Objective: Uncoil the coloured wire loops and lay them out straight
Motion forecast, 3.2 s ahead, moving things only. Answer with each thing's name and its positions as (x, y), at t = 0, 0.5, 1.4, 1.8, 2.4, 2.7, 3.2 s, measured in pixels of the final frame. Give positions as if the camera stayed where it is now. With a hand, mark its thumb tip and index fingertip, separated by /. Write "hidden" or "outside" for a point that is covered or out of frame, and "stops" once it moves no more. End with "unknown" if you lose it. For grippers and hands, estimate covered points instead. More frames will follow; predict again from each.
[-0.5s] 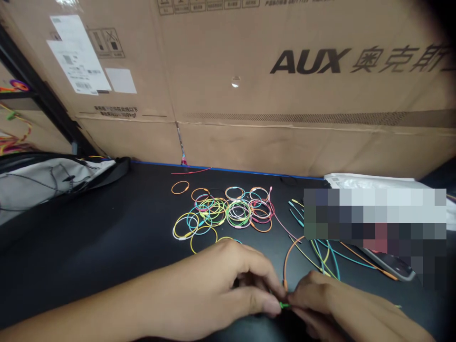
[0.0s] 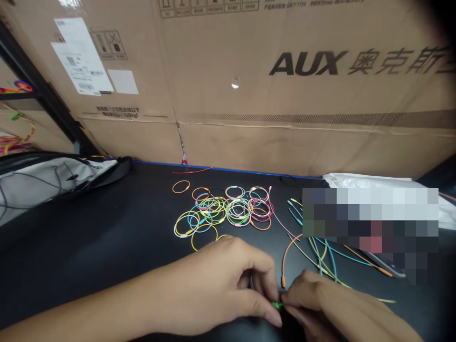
green wire loop: (276, 305) (268, 292) (287, 264) (345, 247) (324, 277) (324, 277) hidden
teal wire loop: hidden hidden hidden (239, 234) (237, 235) (240, 231) (280, 278)
left hand: (287, 330)/(274, 325) (284, 332)/(262, 299) (273, 257)/(259, 266) (241, 243)/(235, 245) (233, 239)/(231, 245) (235, 233)/(232, 241) (270, 274)/(277, 277)

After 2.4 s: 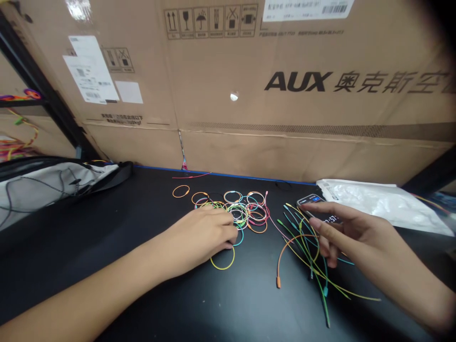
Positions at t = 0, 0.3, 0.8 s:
teal wire loop: (236, 237) (239, 233) (275, 275)
left hand: (232, 241)/(230, 246) (234, 235)/(231, 242) (266, 271)/(272, 274)
right hand: (307, 216)/(299, 208) (308, 217)/(299, 214) (289, 286)/(269, 266)

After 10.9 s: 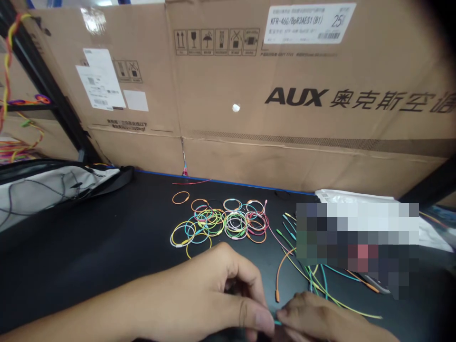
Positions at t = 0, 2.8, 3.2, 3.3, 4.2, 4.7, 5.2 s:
teal wire loop: (277, 323) (291, 281) (295, 269) (298, 268) (308, 276) (292, 294) (292, 294)
left hand: (289, 330)/(263, 326) (272, 268)/(265, 272) (271, 275)/(270, 274) (268, 270)/(267, 271) (237, 241)/(235, 239) (236, 239)/(236, 243) (231, 221)/(234, 232)

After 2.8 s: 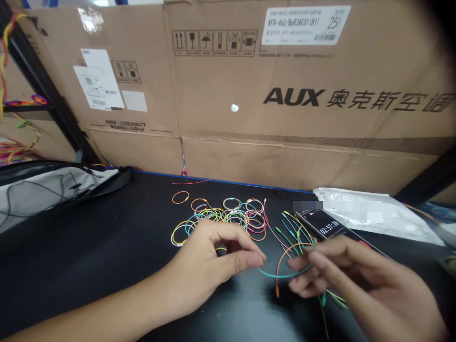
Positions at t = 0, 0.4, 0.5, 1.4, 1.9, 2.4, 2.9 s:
teal wire loop: (291, 275) (294, 263) (297, 262) (307, 271) (292, 288) stops
pale pink wire loop: hidden hidden hidden hidden hidden (236, 214) (287, 274)
left hand: (272, 263)/(266, 268) (271, 270)/(271, 269) (268, 266)/(268, 266) (237, 239)/(235, 237) (237, 237)/(236, 241) (232, 219)/(234, 230) (274, 280)/(287, 289)
right hand: (310, 243)/(305, 253) (311, 235)/(309, 245) (314, 233)/(313, 242) (304, 227)/(302, 217) (301, 241)/(292, 229) (306, 238)/(300, 232) (297, 283)/(280, 282)

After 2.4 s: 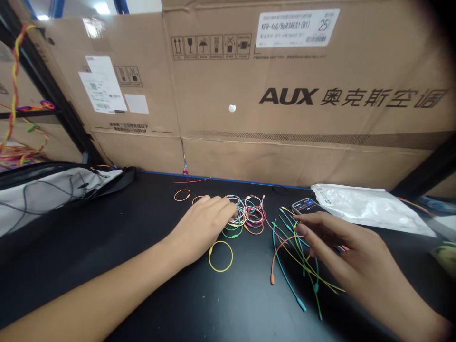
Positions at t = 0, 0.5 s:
pale pink wire loop: (234, 209) (277, 260)
left hand: (229, 214)/(232, 224) (265, 265)/(277, 273)
right hand: (297, 230)/(293, 225) (287, 269)/(271, 266)

